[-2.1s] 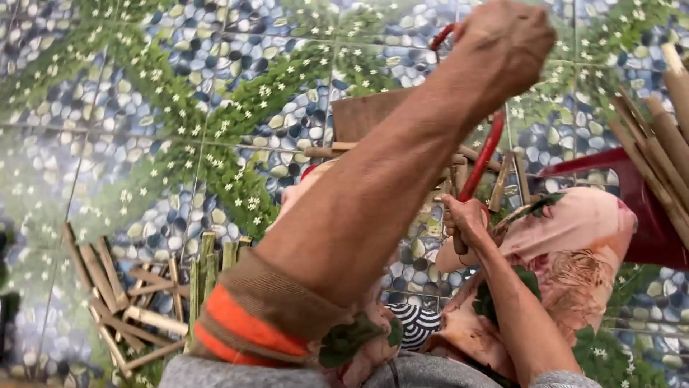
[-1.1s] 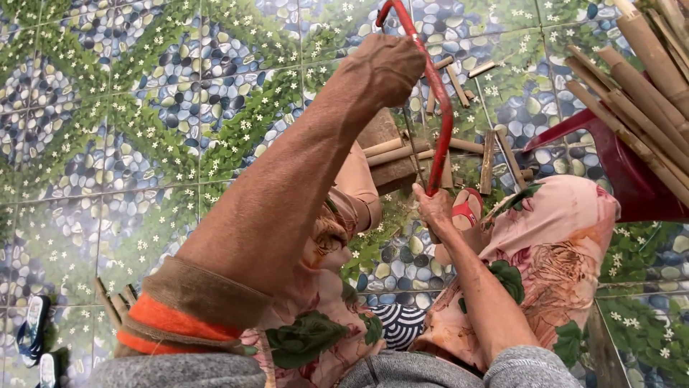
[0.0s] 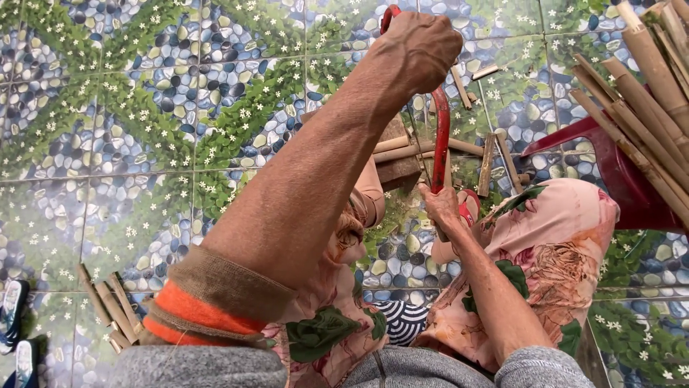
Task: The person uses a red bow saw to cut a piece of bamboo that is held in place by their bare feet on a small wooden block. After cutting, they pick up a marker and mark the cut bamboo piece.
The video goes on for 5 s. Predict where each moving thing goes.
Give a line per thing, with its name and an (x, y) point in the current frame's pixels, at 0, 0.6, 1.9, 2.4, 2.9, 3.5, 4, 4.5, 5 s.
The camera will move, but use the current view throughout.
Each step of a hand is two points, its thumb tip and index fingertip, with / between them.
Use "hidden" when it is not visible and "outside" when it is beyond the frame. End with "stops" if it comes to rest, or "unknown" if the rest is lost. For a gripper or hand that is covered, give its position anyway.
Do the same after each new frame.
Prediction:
red bow saw: (440, 100) (447, 102) (447, 92) (446, 89) (437, 88) (450, 95) (441, 99) (448, 87) (468, 92)
left hand: (441, 46)/(429, 67) (426, 45)/(420, 65) (397, 125)/(397, 130) (413, 166)/(409, 143) (418, 160)/(409, 141) (417, 162)/(408, 145) (412, 157)/(404, 142) stops
right hand: (420, 184)/(430, 200) (421, 184)/(431, 200) (423, 189)/(426, 202) (426, 190)/(428, 203) (424, 183)/(432, 194) (431, 199)/(436, 211) (423, 199)/(431, 207) (434, 178)/(443, 187) (450, 204)/(468, 219)

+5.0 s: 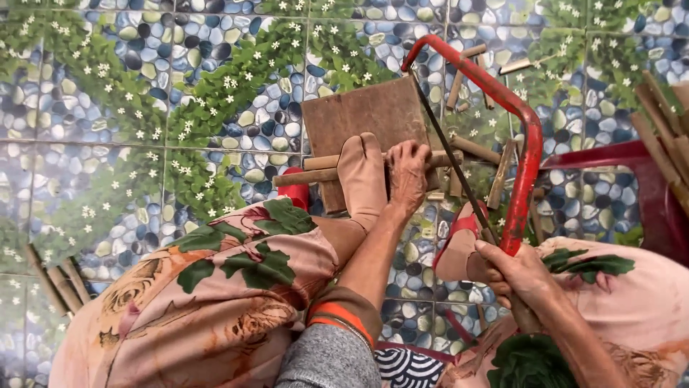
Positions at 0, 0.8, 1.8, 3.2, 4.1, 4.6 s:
red bow saw: (521, 112) (504, 125) (478, 142) (495, 110) (486, 122) (495, 127)
left hand: (425, 165)/(426, 155) (428, 157)/(427, 160) (427, 164)/(418, 139) (431, 165)/(424, 149) stops
right hand: (476, 245)/(497, 268) (462, 262)/(473, 288) (455, 270)/(461, 292) (443, 227)/(444, 239) (441, 233)/(445, 251) (444, 234)/(448, 251)

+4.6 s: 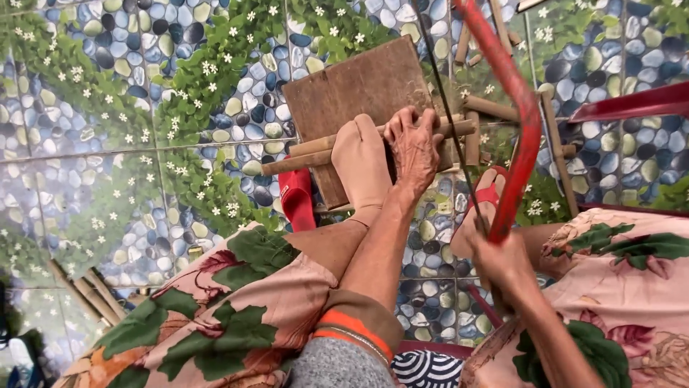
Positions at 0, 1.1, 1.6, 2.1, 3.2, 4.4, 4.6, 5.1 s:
red bow saw: (520, 95) (498, 59) (505, 68) (513, 79) (505, 69) (502, 91) (491, 62) (501, 61)
right hand: (464, 227)/(470, 245) (450, 188)/(460, 210) (459, 197)/(468, 218) (450, 202)/(470, 213) (449, 195)/(454, 207) (452, 211)/(461, 222) (444, 182)/(453, 196) (453, 190)/(456, 204)

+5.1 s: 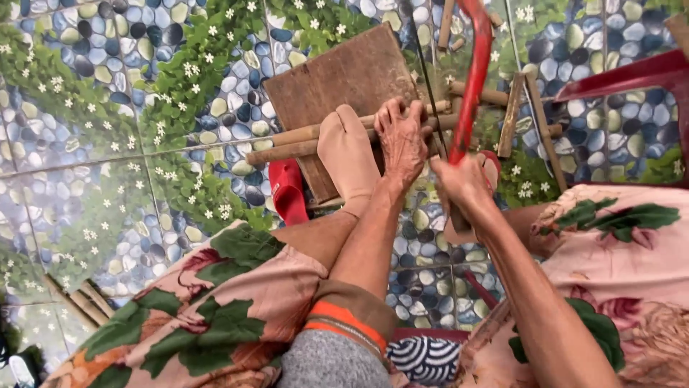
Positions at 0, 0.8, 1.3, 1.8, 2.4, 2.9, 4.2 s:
red bow saw: (481, 43) (469, 43) (476, 44) (483, 56) (490, 75) (495, 81) (464, 46)
right hand: (444, 177)/(447, 191) (438, 171)/(444, 188) (443, 170)/(444, 184) (442, 191)/(467, 192) (447, 204)/(455, 228) (450, 207)/(460, 232) (442, 180)/(457, 184)

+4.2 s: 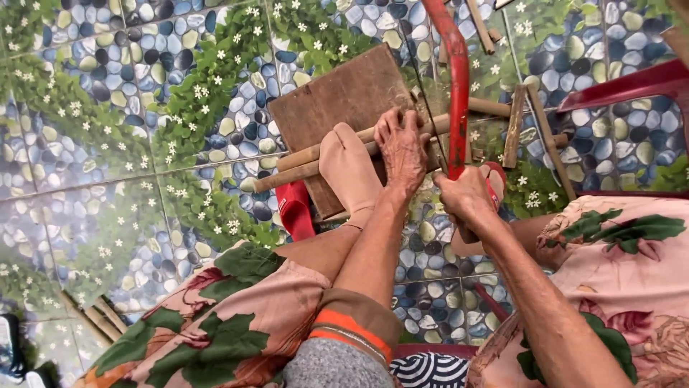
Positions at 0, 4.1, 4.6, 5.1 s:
red bow saw: (458, 56) hidden (440, 48) (448, 58)

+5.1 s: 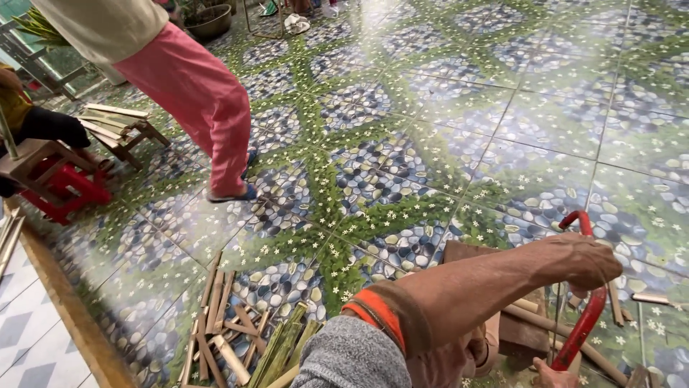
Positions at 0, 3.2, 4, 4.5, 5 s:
red bow saw: (598, 291) (606, 292) (607, 300) stops
left hand: (589, 280)/(590, 285) (580, 286)/(611, 280) (586, 286)/(602, 289) stops
right hand: (535, 359)/(561, 356) (538, 365)/(551, 382) (540, 369)/(545, 387) stops

